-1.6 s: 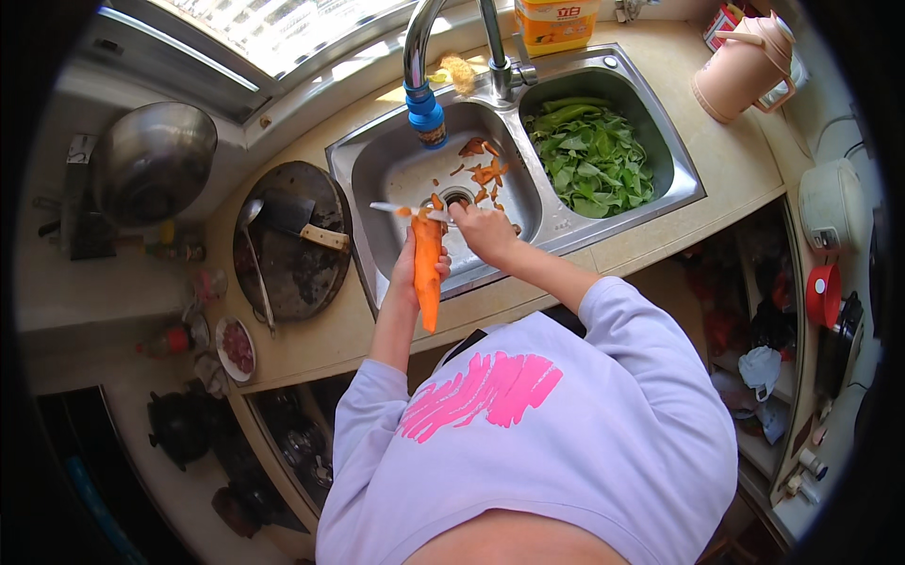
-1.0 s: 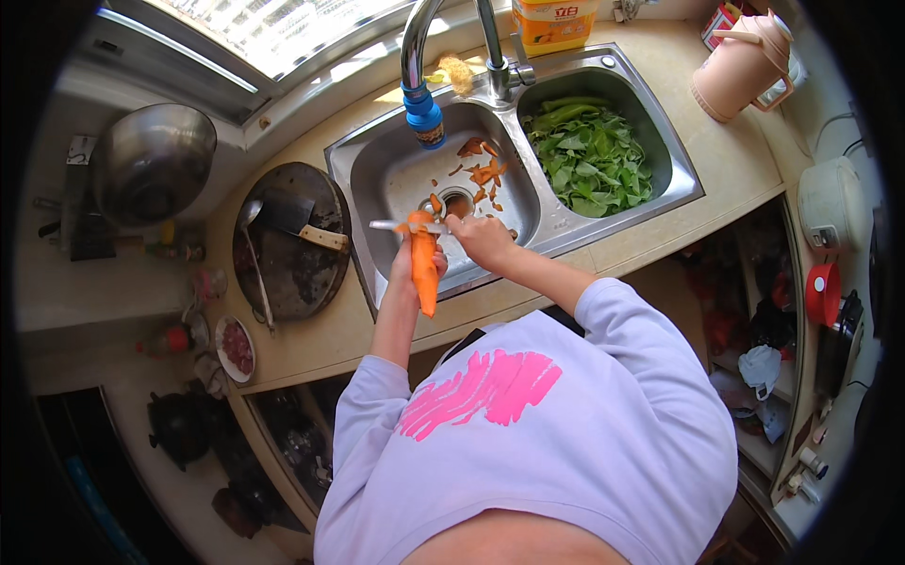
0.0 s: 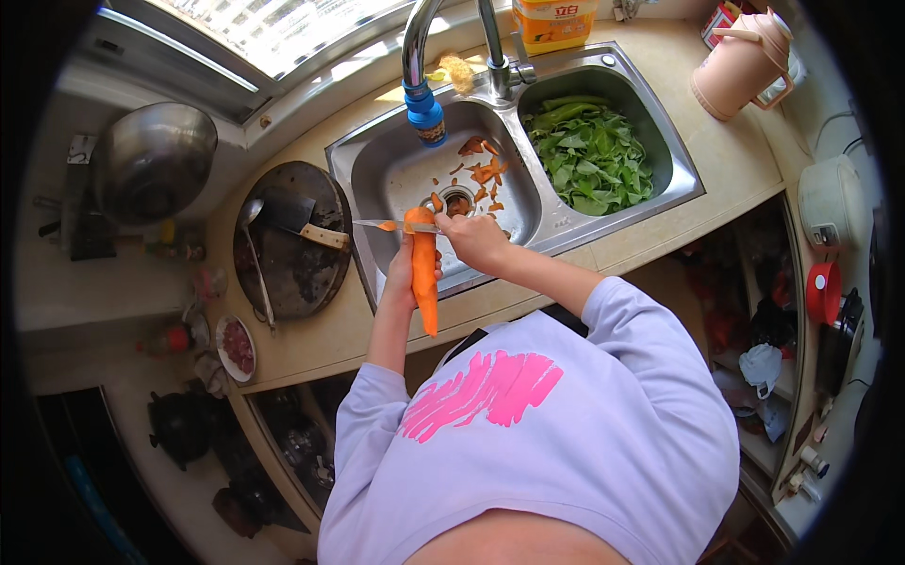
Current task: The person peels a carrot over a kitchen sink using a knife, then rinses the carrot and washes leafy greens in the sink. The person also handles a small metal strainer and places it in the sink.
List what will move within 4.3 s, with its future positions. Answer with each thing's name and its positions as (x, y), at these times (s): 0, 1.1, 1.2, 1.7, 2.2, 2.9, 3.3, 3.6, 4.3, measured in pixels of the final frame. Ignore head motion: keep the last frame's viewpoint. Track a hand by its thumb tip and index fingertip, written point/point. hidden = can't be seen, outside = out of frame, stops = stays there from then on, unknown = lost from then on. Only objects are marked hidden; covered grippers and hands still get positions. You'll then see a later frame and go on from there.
small knife with brown handle: (423, 227) (423, 218) (423, 220) (469, 211) (432, 252) (437, 238) (445, 219) (472, 201) (481, 210)
left hand: (403, 228)/(432, 235) (410, 229)/(422, 234) (422, 232)/(424, 235) (450, 240)/(449, 240) (408, 226)/(444, 234) (410, 228)/(444, 237) (402, 228)/(437, 233) (406, 231)/(442, 238) (411, 233)/(427, 239)
right hand: (456, 230)/(451, 222) (458, 228)/(453, 218) (453, 229)/(449, 218) (487, 226)/(488, 220) (464, 251)/(458, 241) (470, 240)/(462, 230) (477, 231)/(474, 222) (491, 217)/(489, 209) (495, 223)/(492, 213)

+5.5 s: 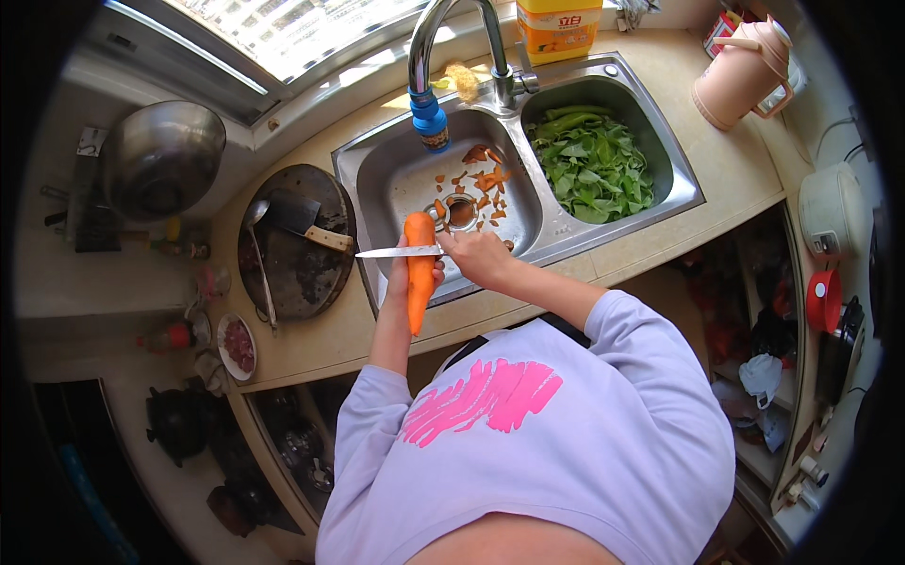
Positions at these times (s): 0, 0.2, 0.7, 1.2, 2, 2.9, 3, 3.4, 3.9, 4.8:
small knife with brown handle: (426, 250) (470, 202) (470, 206) (429, 228) (453, 213) (483, 206) (488, 207) (450, 225) (471, 196) (481, 200)
right hand: (459, 246)/(454, 239) (486, 221)/(484, 214) (488, 223)/(483, 217) (464, 235)/(458, 226) (489, 228)/(484, 220) (501, 225)/(499, 216) (507, 224)/(505, 215) (475, 228)/(472, 223) (493, 215)/(490, 207) (492, 218)/(490, 211)

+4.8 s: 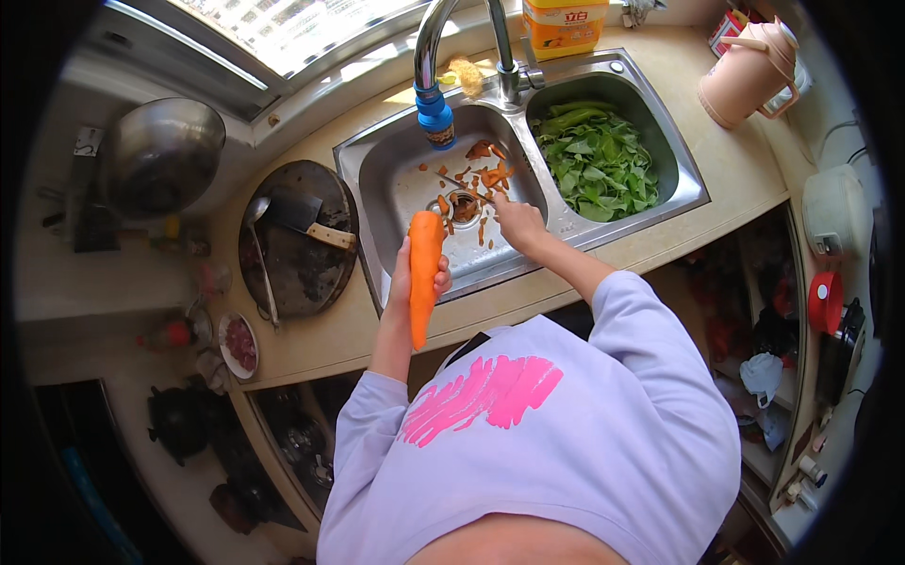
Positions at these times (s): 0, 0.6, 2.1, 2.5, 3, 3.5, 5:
carrot: (423, 274) (420, 274) (439, 243) (439, 238) (421, 239) (425, 246) (460, 217)
small knife with brown handle: (484, 198) (485, 201) (493, 206) (454, 233) (492, 217) (494, 213) (523, 61)
left hand: (407, 236)/(445, 235) (401, 238)/(444, 236) (411, 249)/(422, 233) (423, 251)/(428, 233) (416, 261)/(410, 237) (413, 249)/(410, 231) (451, 203)/(454, 196)
right hand: (495, 217)/(493, 210) (499, 218)/(496, 212) (481, 238)/(477, 223) (476, 239)/(472, 230) (501, 227)/(503, 221) (500, 225)/(497, 218) (527, 70)/(519, 57)

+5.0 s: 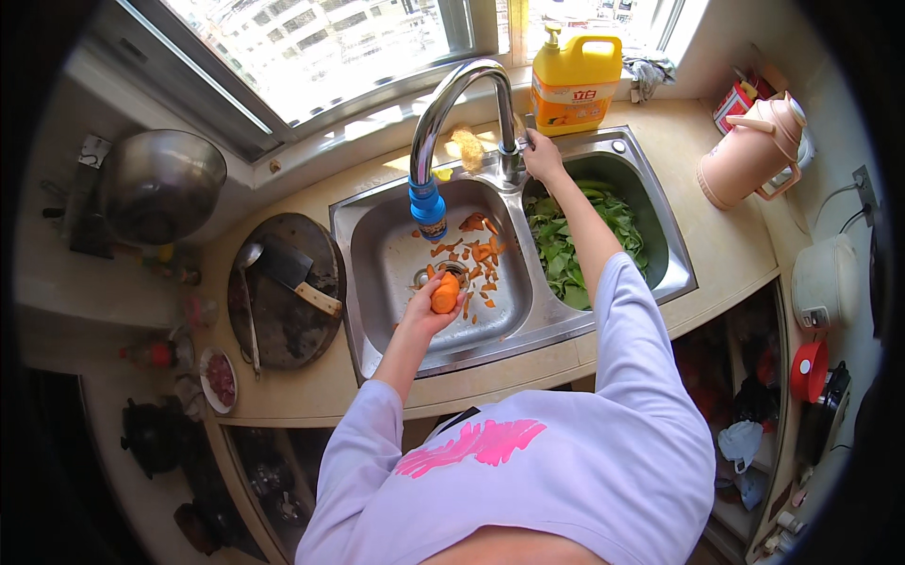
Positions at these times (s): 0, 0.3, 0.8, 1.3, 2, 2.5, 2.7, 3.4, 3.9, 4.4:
carrot: (445, 292) (453, 283) (464, 258) (438, 277) (461, 273) (431, 307) (430, 310) (458, 342) (400, 358) (352, 380)
small knife with brown handle: (526, 137) (525, 139) (498, 246) (443, 278) (487, 244) (546, 154) (546, 156) (446, 330) (386, 357) (311, 309)
metal faucet lever: (529, 143) (534, 139) (540, 145) (540, 145) (540, 145) (536, 144) (527, 138) (508, 153) hidden hidden
left hand: (439, 278)/(442, 270) (444, 266)/(450, 266) (454, 243)/(461, 243) (443, 261)/(454, 261) (460, 254)/(462, 250) (435, 335)/(436, 318) (436, 336)/(439, 321) (440, 320)/(466, 329) (387, 345)/(409, 355) (345, 379)/(359, 379)
right hand: (528, 147)/(522, 132) (528, 151)/(525, 133) (487, 236)/(480, 232) (429, 253)/(422, 259) (474, 247)/(472, 245) (537, 152)/(532, 144) (539, 149)/(531, 143) (475, 329)/(454, 319) (418, 361)/(420, 356) (351, 281)/(361, 274)

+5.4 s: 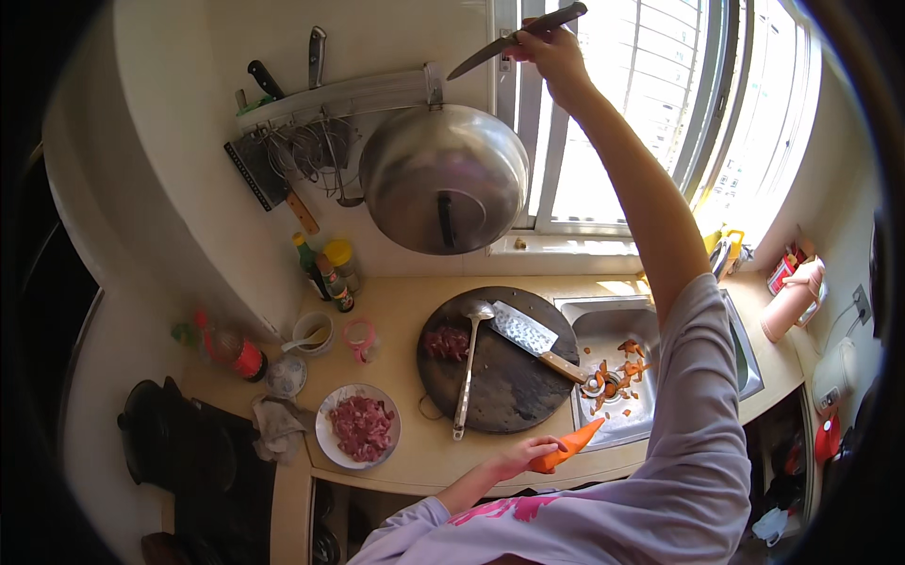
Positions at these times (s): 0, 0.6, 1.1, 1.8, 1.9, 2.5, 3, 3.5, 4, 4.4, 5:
carrot: (568, 445) (558, 439) (551, 437) (555, 430) (558, 432) (564, 443) (588, 419) (638, 397) (692, 404) (677, 407) (694, 407)
small knife with brown handle: (518, 38) (457, 30) (417, 40) (423, 53) (424, 58) (423, 52) (423, 52) (423, 52) (423, 52) (423, 52) hidden
left hand: (555, 446)/(565, 450) (545, 438)/(555, 443) (537, 435)/(549, 438) (539, 433)/(551, 436) (542, 435)/(554, 438) (548, 445)/(559, 448) (571, 436)/(579, 417) (628, 430)/(615, 388) (675, 433)/(686, 387) (668, 435)/(667, 406) (688, 392)/(683, 395)
right hand: (520, 31)/(520, 27) (465, 22)/(477, 18) (420, 37)/(429, 31) (415, 61)/(428, 56) (420, 62)/(434, 55) (451, 68)/(471, 62) (594, 292)/(584, 287) (682, 403)/(680, 388) (712, 391)/(716, 373) (696, 395)/(697, 379) (709, 417)/(703, 407)

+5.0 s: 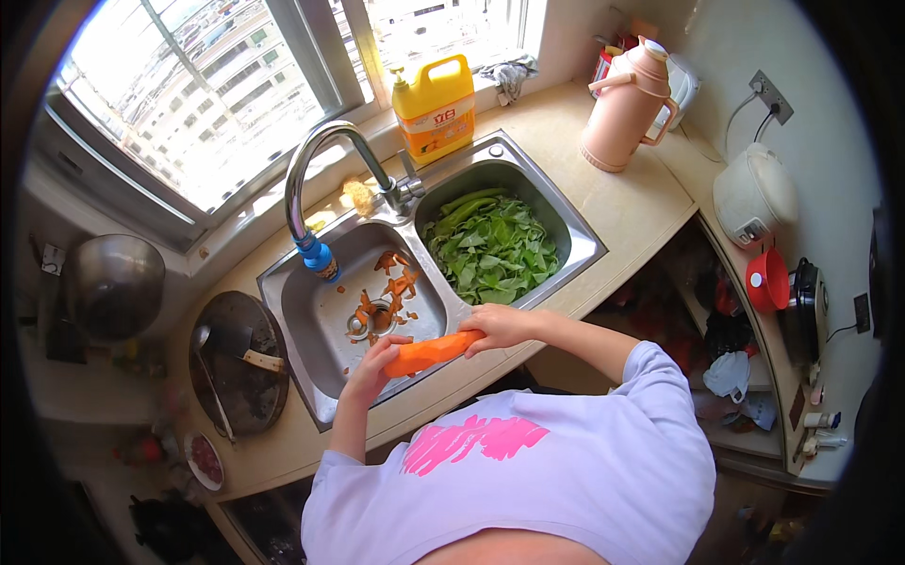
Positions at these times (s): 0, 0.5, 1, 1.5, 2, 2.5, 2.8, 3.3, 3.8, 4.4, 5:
carrot: (431, 353) (534, 242) (502, 92) (469, 59) (457, 58) hidden hidden hidden hidden hidden hidden
small metal sink strainer: (358, 325) (358, 325) (358, 325) (358, 325) (358, 325) (358, 325) (358, 325) (358, 325) (360, 323) (377, 316) (340, 319)
left hand: (395, 348)/(410, 342) (449, 319)/(441, 304) (430, 348)/(426, 342) (425, 366)/(421, 361) (432, 374)/(428, 369) (434, 365)/(430, 359) (433, 357)/(430, 350) (381, 379)/(376, 369) (358, 331)/(354, 325) (387, 323)/(382, 312) (338, 327)/(330, 320)
right hand: (468, 358)/(465, 338) (563, 252)/(561, 263) (507, 104)/(510, 119) (462, 65)/(466, 77) (456, 65)/(459, 73) (467, 78)/(472, 77) (485, 108)/(482, 106) (480, 222)/(475, 222) (477, 314)/(472, 310) (486, 332)/(482, 329) (453, 330)/(448, 326)

